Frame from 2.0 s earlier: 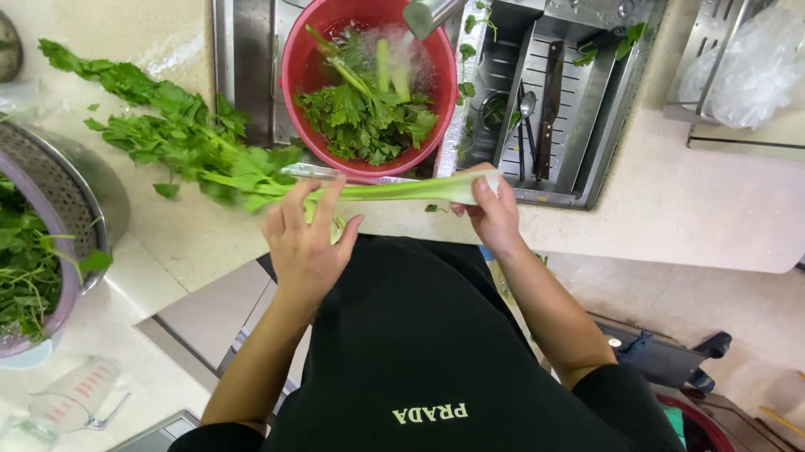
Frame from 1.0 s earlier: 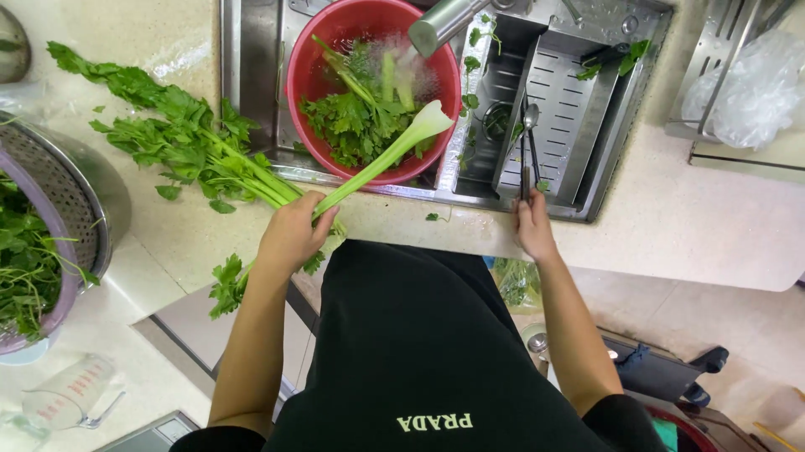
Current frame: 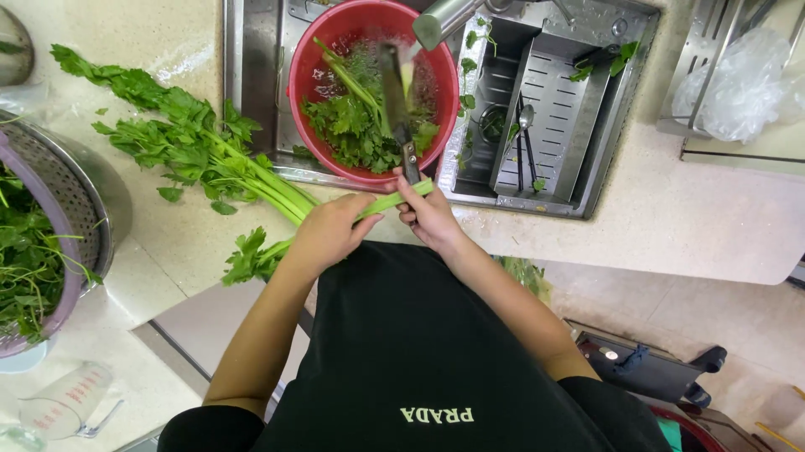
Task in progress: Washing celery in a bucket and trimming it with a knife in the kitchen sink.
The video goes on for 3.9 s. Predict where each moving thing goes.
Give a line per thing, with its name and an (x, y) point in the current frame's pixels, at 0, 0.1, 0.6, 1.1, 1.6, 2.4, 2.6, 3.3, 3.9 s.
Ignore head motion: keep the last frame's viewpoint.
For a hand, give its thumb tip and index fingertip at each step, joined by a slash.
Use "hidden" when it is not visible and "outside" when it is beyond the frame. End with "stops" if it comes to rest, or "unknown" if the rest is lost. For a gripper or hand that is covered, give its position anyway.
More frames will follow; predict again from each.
dark-handled kitchen knife: (400, 119) (428, 114) (419, 160) (378, 164) (527, 140) (495, 127) stops
leafy celery bunch: (229, 161) (229, 161) (229, 161) (229, 161) (229, 161) (230, 161) (229, 167) (208, 153) (202, 156)
single celery stalk: (340, 220) (358, 209) (313, 142) (314, 146) (358, 92) stops
single celery stalk: hidden hidden hidden hidden hidden hidden hidden (163, 199) (174, 242)
left hand: (377, 216)/(370, 197) (373, 220)/(364, 197) (310, 170)/(294, 169) (325, 155)/(318, 146) (334, 138)/(313, 108) (290, 202)/(286, 204) (275, 209)/(264, 213) (260, 235)/(226, 224) (257, 227)/(267, 220)
right hand: (402, 180)/(396, 172) (421, 170)/(415, 175) (444, 228)/(436, 218) (411, 213)/(415, 199) (533, 192)/(541, 179) (311, 216)/(311, 187) (293, 208)/(296, 185) (245, 173)/(246, 185) (285, 230)/(269, 205)

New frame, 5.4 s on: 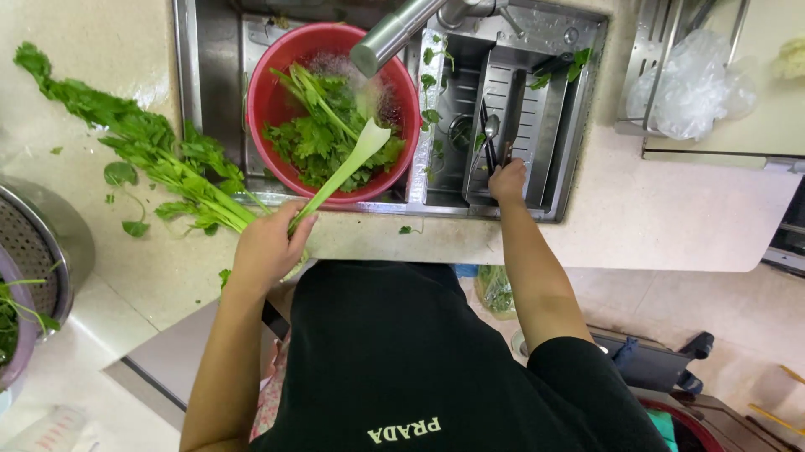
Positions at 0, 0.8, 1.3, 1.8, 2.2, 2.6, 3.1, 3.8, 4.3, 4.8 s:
dark-handled kitchen knife: (512, 119) (358, 151) (413, 157) (500, 140) (478, 140) (478, 140) (478, 140) (478, 140) (478, 140) (510, 117)
leafy celery bunch: (170, 167) (170, 167) (170, 167) (170, 167) (170, 167) (193, 193) (171, 190) (182, 188) (181, 182) (138, 167)
single celery stalk: (308, 208) (301, 192) (307, 140) (321, 113) stops
left hand: (313, 218)/(306, 206) (296, 207)/(289, 203) (301, 147)/(306, 128) (243, 220)/(213, 226) (234, 224)/(219, 223) (260, 233)/(255, 234) (224, 235)/(211, 220) (262, 230)/(250, 208) (255, 229)/(245, 216) (235, 226)/(228, 222)
right hand: (498, 165)/(513, 160) (396, 212)/(400, 192) (432, 214)/(433, 204) (491, 184)/(505, 173) (394, 189)/(398, 167) (276, 245)/(274, 217) (240, 254)/(242, 223) (239, 212)/(237, 190) (266, 211)/(271, 194) (486, 151)/(511, 151)

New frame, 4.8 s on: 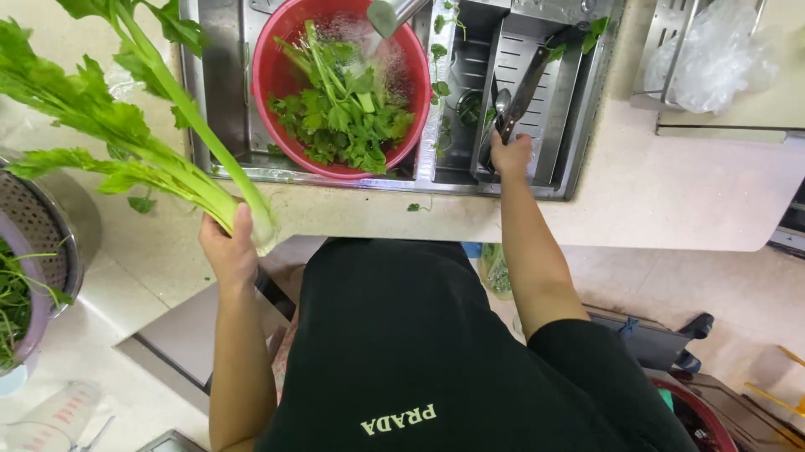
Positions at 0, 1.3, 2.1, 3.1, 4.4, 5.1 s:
dark-handled kitchen knife: (523, 95) (333, 98) (341, 160) (363, 162) (351, 162) (338, 151)
leafy celery bunch: (145, 144) (197, 170) (205, 157) (287, 127) (275, 79) (267, 89)
left hand: (244, 207)/(237, 203) (228, 261)/(201, 253) (235, 244)/(209, 236) (290, 213)/(262, 197) (292, 166)/(261, 158) (289, 165)/(261, 152)
right hand: (497, 132)/(523, 132) (391, 164)/(383, 136) (404, 214)/(400, 191) (368, 186)/(370, 192) (392, 213)/(395, 192) (381, 200)/(388, 188)

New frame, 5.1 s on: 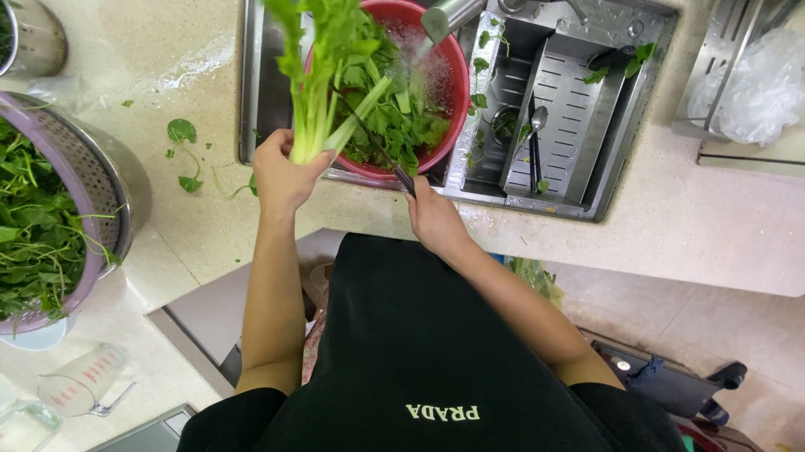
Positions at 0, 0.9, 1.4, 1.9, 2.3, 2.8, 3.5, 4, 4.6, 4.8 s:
dark-handled kitchen knife: (376, 144) (499, 173) (428, 146) (409, 138) (465, 148) (399, 146) (398, 163) (421, 139) (385, 147) (382, 132)
leafy celery bunch: (320, 78) (250, 98) (357, 96) (283, 75) (300, 81) (336, 109) (335, 141) (307, 141) (346, 137) (350, 138)
left hand: (329, 153)/(305, 139) (306, 156)/(307, 144) (352, 172)/(330, 150) (324, 139)/(320, 119) (346, 157)/(335, 136) (333, 205)/(315, 157) (340, 173)/(317, 151) (317, 169)/(287, 135) (342, 168)/(321, 142) (343, 170)/(324, 144)
right hand: (412, 198)/(419, 187) (520, 217)/(520, 201) (444, 193)/(442, 171) (428, 192)/(429, 195) (486, 207)/(484, 194) (439, 206)/(440, 184) (415, 196)/(423, 184) (444, 203)/(443, 194) (419, 205)/(422, 184) (419, 194)/(424, 172)

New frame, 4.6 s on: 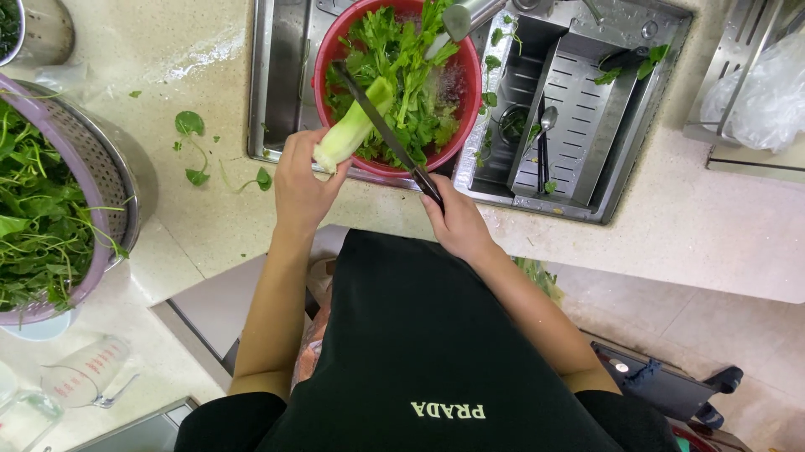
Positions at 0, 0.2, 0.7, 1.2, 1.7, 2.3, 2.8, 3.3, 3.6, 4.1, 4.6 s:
dark-handled kitchen knife: (390, 138) (388, 123) (395, 149) (420, 101) (402, 150) (419, 103) (441, 104) (413, 138) (457, 143) (448, 148) (443, 150)
leafy celery bunch: (351, 127) (355, 129) (354, 123) (353, 124) (357, 127) (355, 123) (363, 121) (342, 128) (322, 118) (284, 116) (273, 127)
left hand: (346, 159)/(325, 132) (347, 161)/(328, 134) (354, 150)/(329, 123) (356, 151)/(330, 127) (365, 147)/(336, 123) (357, 146)/(335, 117) (362, 144)/(340, 113) (344, 148)/(323, 123) (307, 137)/(317, 123) (286, 139)/(288, 121) (300, 153)/(264, 112)
right hand: (424, 198)/(426, 177) (424, 187)/(429, 165) (422, 190)/(428, 175) (446, 183)/(451, 154) (423, 195)/(431, 181) (446, 180)/(451, 159) (450, 188)/(457, 158) (445, 191)/(451, 177) (472, 202)/(471, 188) (466, 203)/(467, 191) (466, 207)/(468, 192)

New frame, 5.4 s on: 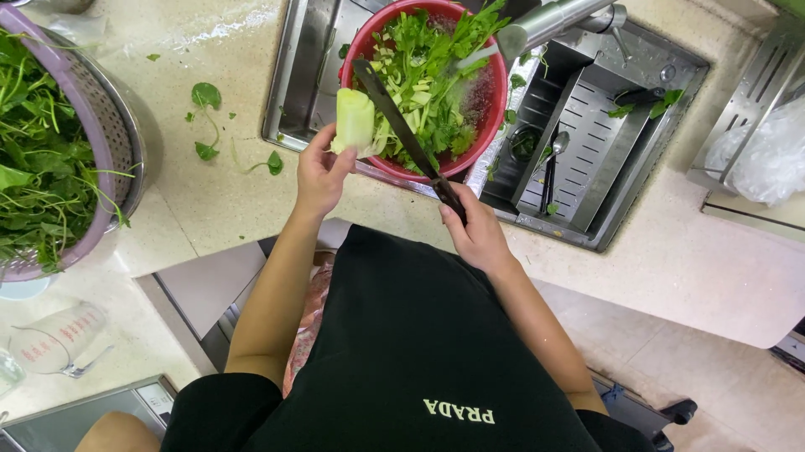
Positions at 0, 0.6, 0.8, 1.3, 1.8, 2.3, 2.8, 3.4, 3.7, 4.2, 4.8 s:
dark-handled kitchen knife: (409, 141) (413, 140) (410, 153) (399, 159) (393, 159) (388, 157) (395, 162) (398, 157) (390, 152) (393, 156) (398, 161)
leafy celery bunch: (355, 122) (385, 136) (382, 142) (386, 146) (382, 148) (380, 150) (381, 149) (390, 145) stops
left hand: (355, 150)/(348, 121) (389, 153)/(368, 122) (386, 163)/(368, 132) (389, 168)/(371, 138) (386, 169)/(370, 135) (382, 164)/(369, 140) (383, 165)/(376, 141) stops
right hand: (442, 207)/(443, 185) (436, 204)/(440, 187) (435, 211)/(440, 195) (424, 213)/(428, 201) (421, 212)/(424, 199) (417, 212)/(421, 200) (422, 216)/(426, 204) (420, 211)/(426, 197) (416, 204)/(423, 193) (417, 209)/(425, 199) (419, 212)/(425, 206)

